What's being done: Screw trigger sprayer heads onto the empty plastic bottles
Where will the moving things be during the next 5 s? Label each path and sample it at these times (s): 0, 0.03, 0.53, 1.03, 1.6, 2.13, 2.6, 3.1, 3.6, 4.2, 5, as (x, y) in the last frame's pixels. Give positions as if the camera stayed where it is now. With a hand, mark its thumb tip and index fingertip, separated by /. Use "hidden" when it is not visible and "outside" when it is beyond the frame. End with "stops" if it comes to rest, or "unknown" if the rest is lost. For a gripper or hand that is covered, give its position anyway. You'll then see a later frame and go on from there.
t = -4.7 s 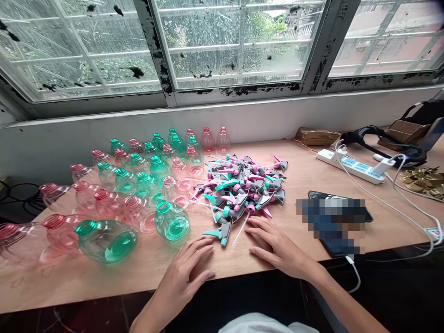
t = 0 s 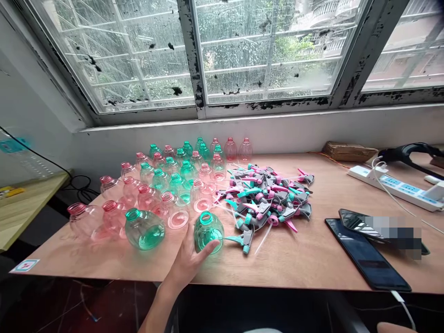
green translucent plastic bottle: (208, 234) (208, 234) (207, 235) (207, 232) (206, 228) (234, 237) (232, 233) (239, 250) (255, 249) (253, 252) (252, 253)
pink and grey trigger sprayer: hidden hidden hidden hidden (265, 167) (361, 242) (342, 236) hidden hidden (307, 246) (307, 249)
left hand: (215, 236)/(204, 211) (215, 236)/(204, 211) (213, 239)/(202, 215) (217, 243)/(197, 216) (215, 240)/(197, 212) (242, 256)/(225, 222) (236, 248)/(221, 217) (235, 280)/(220, 226) (240, 266)/(239, 225) (240, 278)/(237, 226) (237, 282)/(225, 221)

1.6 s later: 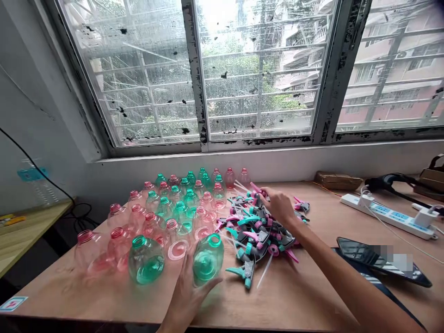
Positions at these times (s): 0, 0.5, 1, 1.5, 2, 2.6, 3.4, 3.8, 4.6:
green translucent plastic bottle: (208, 258) (237, 267) (235, 264) (242, 284) (259, 283) (256, 285) stops
pink and grey trigger sprayer: (264, 196) (356, 269) (341, 265) hidden hidden (311, 278) (311, 282) stops
left hand: (218, 272)/(200, 241) (245, 288)/(228, 251) (239, 281)/(224, 246) (239, 320)/(223, 257) (244, 302)/(241, 256) (244, 314)/(240, 256) (240, 321)/(227, 251) (238, 322)/(229, 253) (243, 319)/(233, 255)
right hand: (258, 196)/(258, 192) (363, 240)/(359, 235) (338, 243)/(334, 236) unknown

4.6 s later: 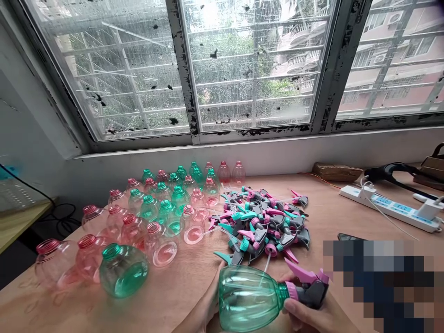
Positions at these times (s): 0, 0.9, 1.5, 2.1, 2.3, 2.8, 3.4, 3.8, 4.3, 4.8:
green translucent plastic bottle: (248, 299) (248, 297) (250, 298) (248, 297) (249, 298) (248, 299) (207, 253) (209, 255) (219, 265) (246, 298)
pink and grey trigger sprayer: (310, 290) (310, 288) (311, 287) (310, 286) (311, 285) (315, 281) (319, 263) (293, 275) (280, 262) (280, 269)
left hand: outside/(224, 259) outside/(224, 259) outside/(224, 257) outside/(224, 259) outside/(226, 261) outside/(224, 258) (207, 271)/(200, 245) (206, 279)/(199, 248) (214, 290)/(200, 247) outside/(220, 262)
right hand: (285, 297)/(280, 301) (285, 296)/(281, 305) (285, 295)/(278, 291) (283, 294)/(279, 284) (284, 292)/(280, 288) (289, 284)/(283, 287) (299, 260)/(308, 285) (286, 270)/(289, 265) (288, 253)/(285, 248) (258, 242)/(253, 227)

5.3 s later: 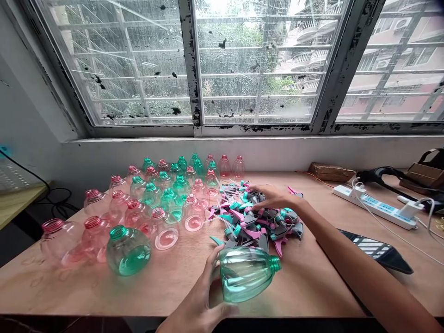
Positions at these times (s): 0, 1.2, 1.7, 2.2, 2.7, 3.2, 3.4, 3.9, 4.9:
green translucent plastic bottle: (246, 273) (229, 261) (223, 275) (235, 264) (245, 273) (242, 268) (246, 275) (249, 279) (249, 278)
teal and grey trigger sprayer: (257, 199) hidden hidden hidden (304, 282) (292, 277) (294, 278) stops
left hand: (237, 308)/(223, 244) (215, 280)/(217, 240) (204, 310)/(207, 251) (229, 293)/(215, 240) (233, 304)/(219, 245) (233, 299)/(214, 239) (235, 306)/(223, 243) (238, 320)/(229, 249) (230, 331)/(224, 245)

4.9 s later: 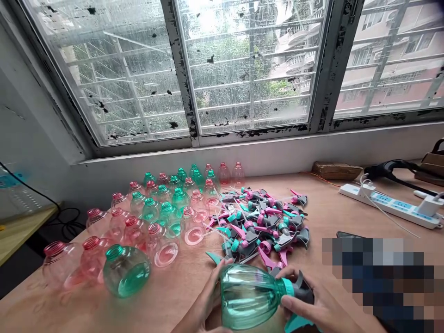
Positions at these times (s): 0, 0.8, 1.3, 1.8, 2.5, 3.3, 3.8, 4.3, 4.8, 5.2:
left hand: outside/(223, 259) outside/(224, 260) (228, 309)/(230, 258) (225, 271)/(240, 255) (222, 304)/(231, 259) (229, 331)/(224, 259) (231, 326)/(232, 259) outside/(230, 256) (237, 328)/(227, 260) outside/(222, 258)
right hand: (283, 298)/(278, 285) (284, 293)/(279, 282) (284, 288)/(279, 280) unknown

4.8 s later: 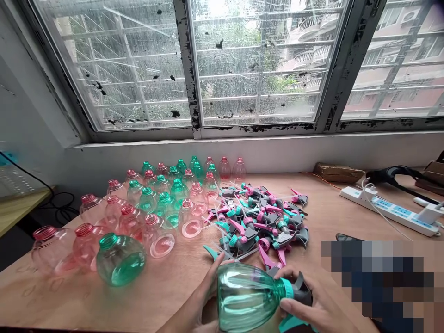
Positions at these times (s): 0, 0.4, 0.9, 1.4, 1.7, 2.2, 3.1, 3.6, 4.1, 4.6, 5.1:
left hand: (232, 325)/(224, 255) outside/(219, 253) outside/(220, 255) outside/(223, 259) outside/(222, 256) outside/(225, 257) (224, 330)/(224, 257) outside/(225, 257) outside/(226, 258) (224, 308)/(229, 257) (229, 325)/(225, 257)

